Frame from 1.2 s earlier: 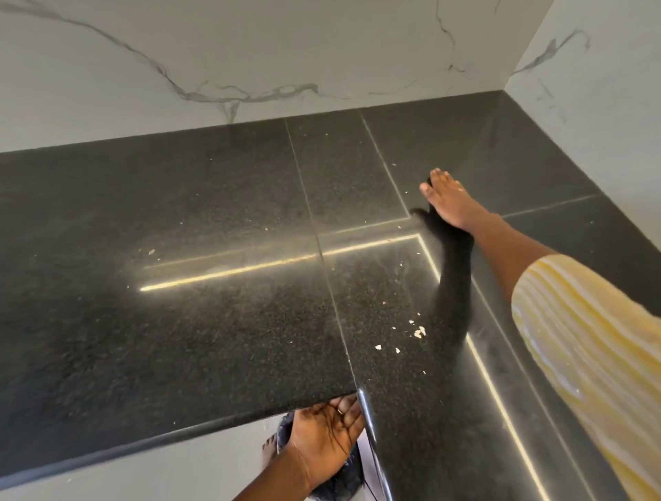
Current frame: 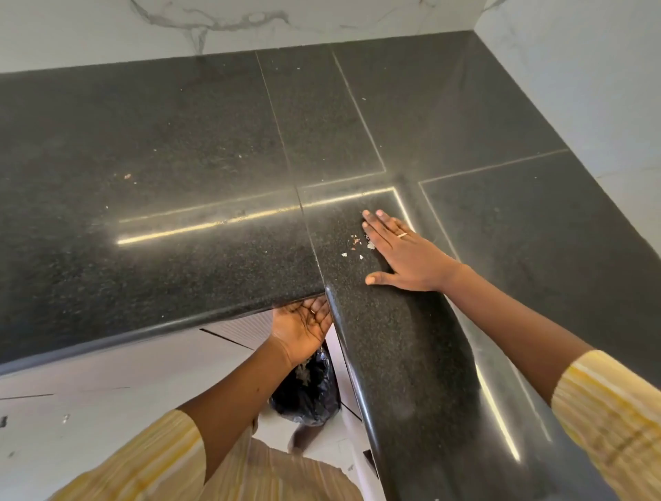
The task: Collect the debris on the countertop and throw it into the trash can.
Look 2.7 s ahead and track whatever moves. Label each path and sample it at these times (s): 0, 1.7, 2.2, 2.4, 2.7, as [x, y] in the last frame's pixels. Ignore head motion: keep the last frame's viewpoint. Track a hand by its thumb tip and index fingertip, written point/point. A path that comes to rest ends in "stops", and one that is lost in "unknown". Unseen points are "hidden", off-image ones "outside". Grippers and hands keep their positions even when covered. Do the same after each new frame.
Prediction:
pile of small white and brown crumbs: [359, 246] [308, 333] [299, 369] [296, 378] hidden
left hand: [305, 290]/[325, 293] [299, 323]/[314, 315] unknown
right hand: [363, 279]/[365, 220] [305, 306]/[298, 313] unknown

